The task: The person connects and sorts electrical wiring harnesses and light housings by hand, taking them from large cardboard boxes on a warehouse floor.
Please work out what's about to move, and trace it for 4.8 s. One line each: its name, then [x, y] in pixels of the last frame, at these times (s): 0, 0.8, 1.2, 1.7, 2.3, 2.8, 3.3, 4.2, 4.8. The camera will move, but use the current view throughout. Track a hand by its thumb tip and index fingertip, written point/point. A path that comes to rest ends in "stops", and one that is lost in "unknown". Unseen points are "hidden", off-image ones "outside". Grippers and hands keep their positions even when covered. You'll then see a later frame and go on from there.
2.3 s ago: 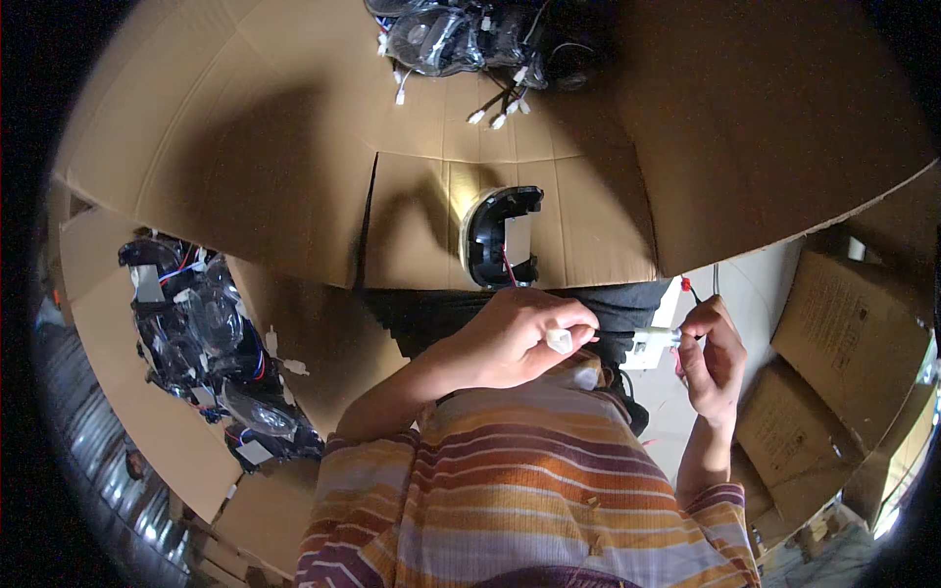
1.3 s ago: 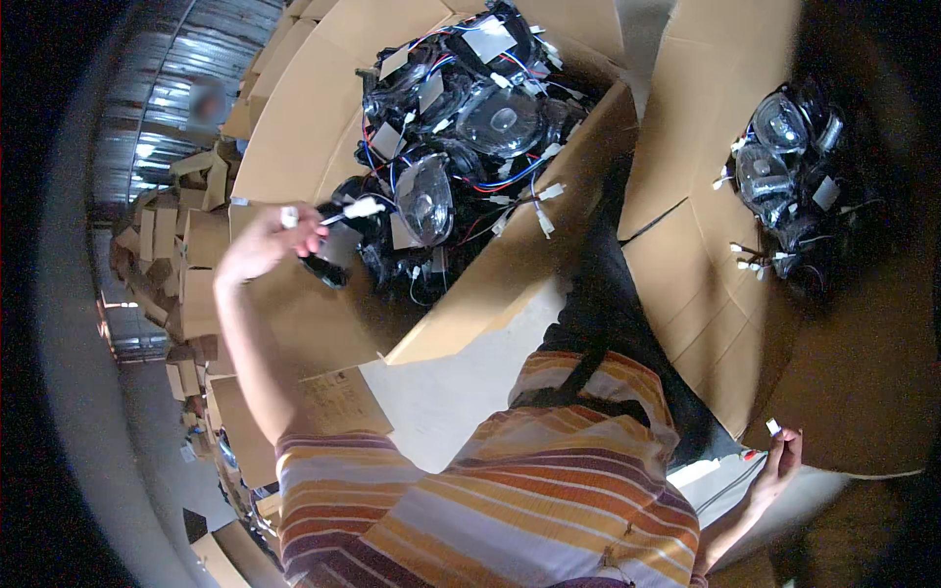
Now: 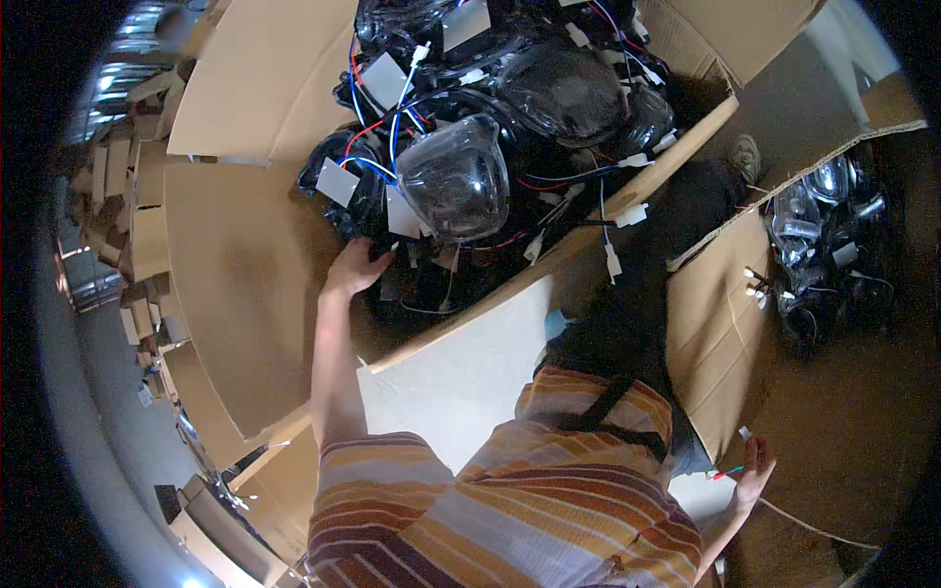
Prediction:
large open cardboard box: [801, 338] [801, 338] [801, 338] [801, 338] [801, 338] [801, 338] [858, 314] [898, 331] [910, 304]
test cable with white plug: [743, 453] [729, 459] [729, 451] [723, 460] [711, 467] [702, 524] [680, 465] hidden hidden
black headlight housing with wires: [347, 184] [347, 184] [336, 166] [326, 143] [328, 131] hidden hidden hidden hidden
left hand: [385, 256]/[374, 249] [387, 258]/[385, 263] [381, 210]/[350, 176] [328, 161]/[314, 156] [363, 164]/[345, 140] [524, 85]/[528, 73] [692, 200]/[683, 185] unknown
right hand: [748, 445]/[754, 438] [733, 445]/[740, 436] [736, 439]/[743, 432] [728, 439]/[732, 434] [719, 458]/[723, 456] [716, 528]/[714, 524] [696, 473]/[693, 476] [875, 519]/[862, 513] [809, 321]/[801, 321]

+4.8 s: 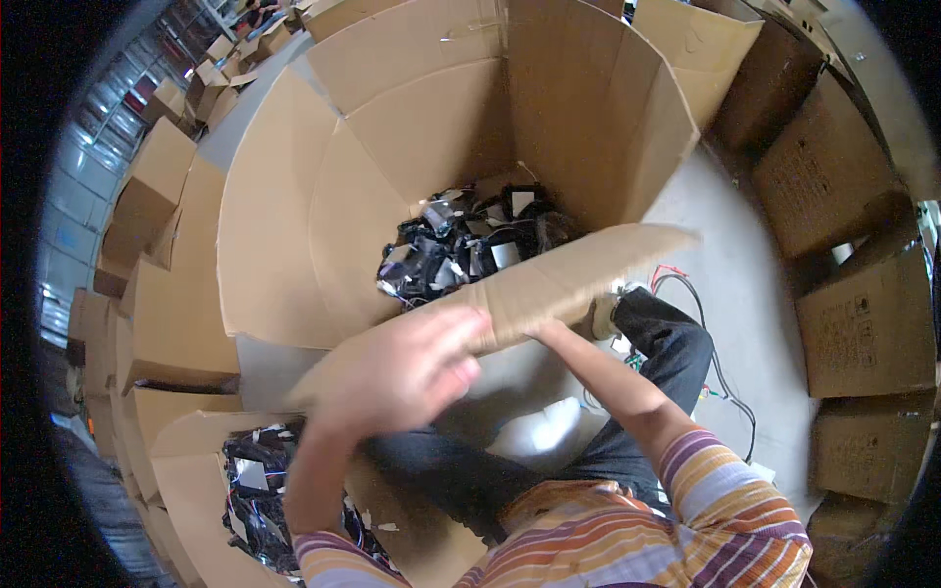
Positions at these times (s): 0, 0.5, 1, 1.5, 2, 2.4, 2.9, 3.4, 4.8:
large open cardboard box: [456, 198] [457, 218] [470, 176] [402, 185] [418, 194] [426, 210] [494, 174] [436, 219] [462, 228]
left hand: [464, 381]/[475, 337] [526, 367]/[520, 349] [530, 339]/[530, 336] [569, 176]/[552, 161] [624, 237]/[611, 236] [368, 398]/[380, 392] [453, 294]/[436, 280] [421, 294]/[433, 279] [447, 291]/[396, 279]
right hand: [506, 318]/[513, 317] [566, 442]/[566, 438] [668, 201]/[652, 199] [534, 191]/[525, 178] [646, 297]/[645, 297] [600, 231]/[607, 218] [639, 165]/[650, 157] [350, 318]/[343, 284] outside

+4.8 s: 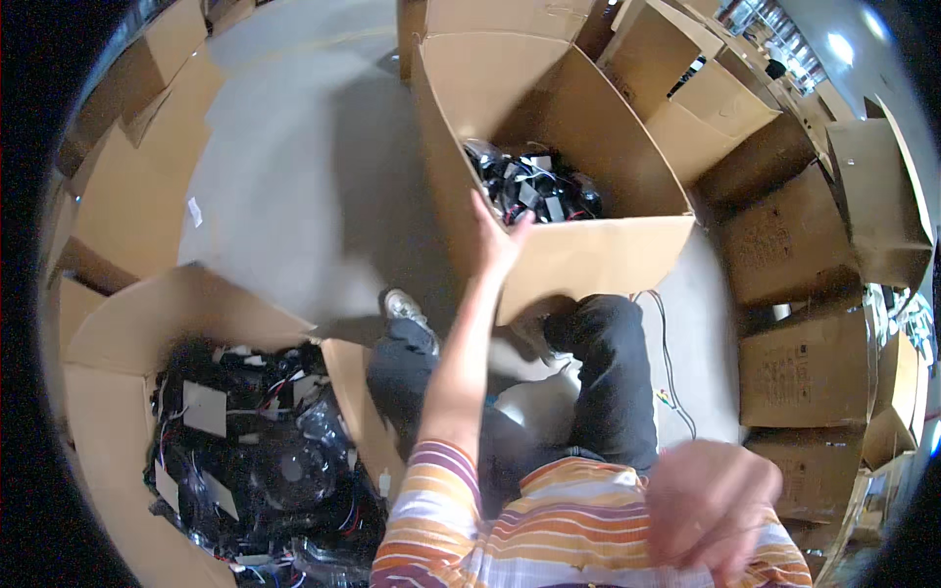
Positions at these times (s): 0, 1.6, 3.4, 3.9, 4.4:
large open cardboard box: [547, 169] [535, 161] [507, 182] [527, 194] [555, 211]
test cable with white plug: hidden hidden [702, 363] [676, 394] [713, 303]
left hand: [531, 216]/[472, 190] [437, 275]/[423, 289] outside unknown
right hand: [732, 563]/[699, 561] [635, 318]/[641, 314] [727, 337]/[717, 338] [659, 397]/[654, 403] [708, 369]/[697, 374]

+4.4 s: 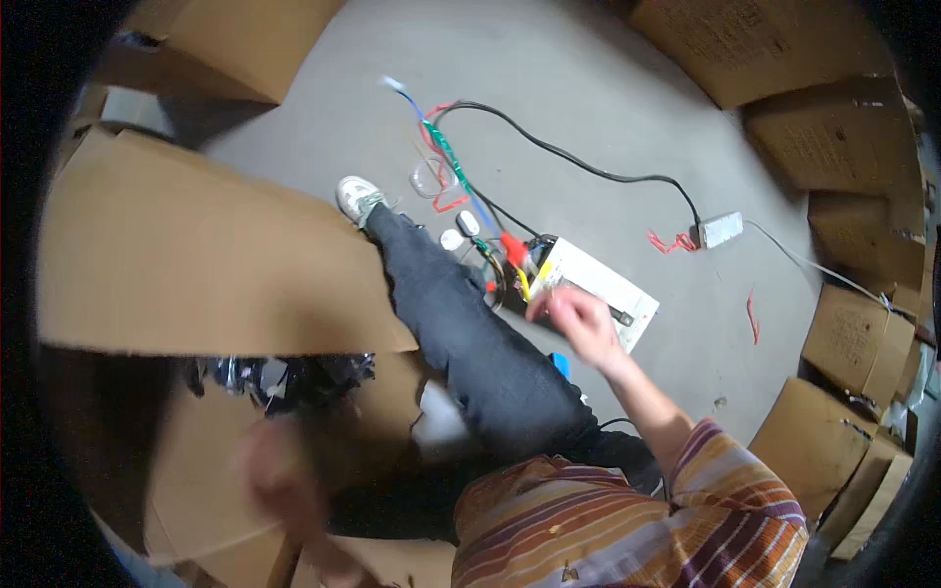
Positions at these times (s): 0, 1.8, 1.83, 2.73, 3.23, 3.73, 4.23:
test cable with white plug: [456, 169] [457, 509] [454, 507] [451, 483] [459, 491] [455, 505] [431, 543]
black headlight housing with wires: [258, 312] [258, 312] [258, 312] [269, 325] [306, 331] [325, 415] [385, 478]
left hand: [255, 472]/[242, 444] [321, 358]/[324, 350] [313, 349]/[321, 341] [254, 318]/[251, 318] [281, 312]/[281, 319] [328, 452]/[326, 433] [412, 500]/[398, 488]
right hand: [544, 301]/[535, 316] [475, 501]/[466, 494] [472, 499]/[463, 493] [463, 479]/[456, 473] [473, 487]/[467, 481] [474, 498]/[466, 491] [449, 534]/[440, 530]

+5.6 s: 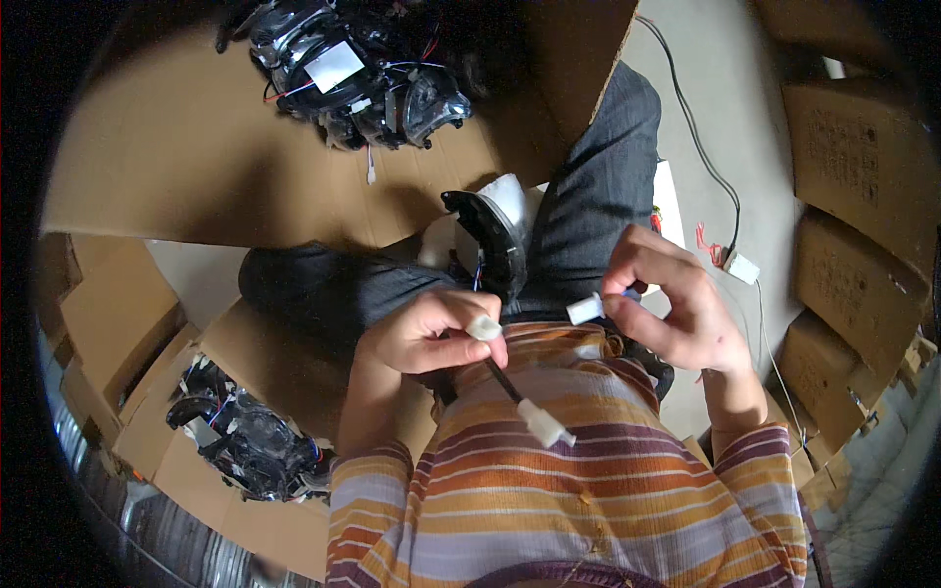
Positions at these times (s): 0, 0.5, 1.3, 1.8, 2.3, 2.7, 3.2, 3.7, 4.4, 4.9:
test cable with white plug: [594, 306] [548, 346] [595, 279] [580, 339] [572, 319] [565, 315] [576, 290] [567, 301] [533, 295] [536, 292]
black headlight housing with wires: [490, 243] [483, 250] [490, 243] [449, 223] [432, 228] [429, 239] [269, 483] hidden hidden hidden
black headlight housing with wires: [334, 68] [334, 68] [334, 68] [334, 68] [334, 68] [334, 68] [334, 68] [334, 68] [340, 69] [309, 119]
left hand: [491, 358]/[501, 361] [492, 367]/[490, 379] [488, 340]/[500, 343] [468, 315]/[474, 307] [468, 323]/[466, 310] [473, 342]/[477, 329] [264, 586]/[249, 576] [310, 132]/[316, 136] [309, 78]/[312, 90] [270, 119]/[277, 108]
right hand: [612, 314]/[611, 306] [569, 342]/[565, 331] [617, 298]/[612, 291] [601, 341]/[598, 334] [592, 324]/[594, 318] [583, 320]/[584, 317] [596, 293]/[595, 292] [587, 302]/[586, 301] [553, 302]/[543, 293] [556, 295]/[547, 293]

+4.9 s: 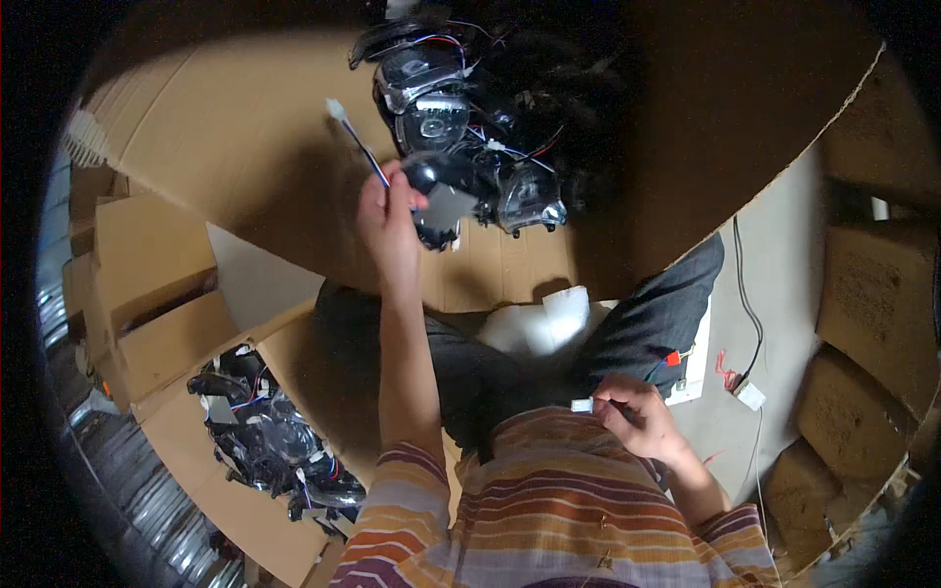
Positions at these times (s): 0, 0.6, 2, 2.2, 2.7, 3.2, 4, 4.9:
test cable with white plug: [588, 404] [569, 432] [628, 449] [618, 454] [609, 442] [639, 418] [612, 408] [601, 380]
black headlight housing with wires: [437, 198] [538, 316] [540, 360] [548, 354] [552, 355] [399, 440] hidden hidden
left hand: [395, 177]/[401, 167] [518, 361]/[530, 327] [527, 437]/[539, 432] [525, 433]/[534, 431] [528, 431]/[534, 434] [291, 537]/[286, 524] [521, 170]/[523, 181] [527, 120]/[536, 111]
right hand: [602, 410]/[596, 407] [587, 435]/[587, 430] [641, 453]/[636, 441] [631, 455]/[631, 446] [622, 446]/[628, 438] [660, 418]/[662, 413] [627, 411]/[627, 405] [615, 383]/[615, 375]

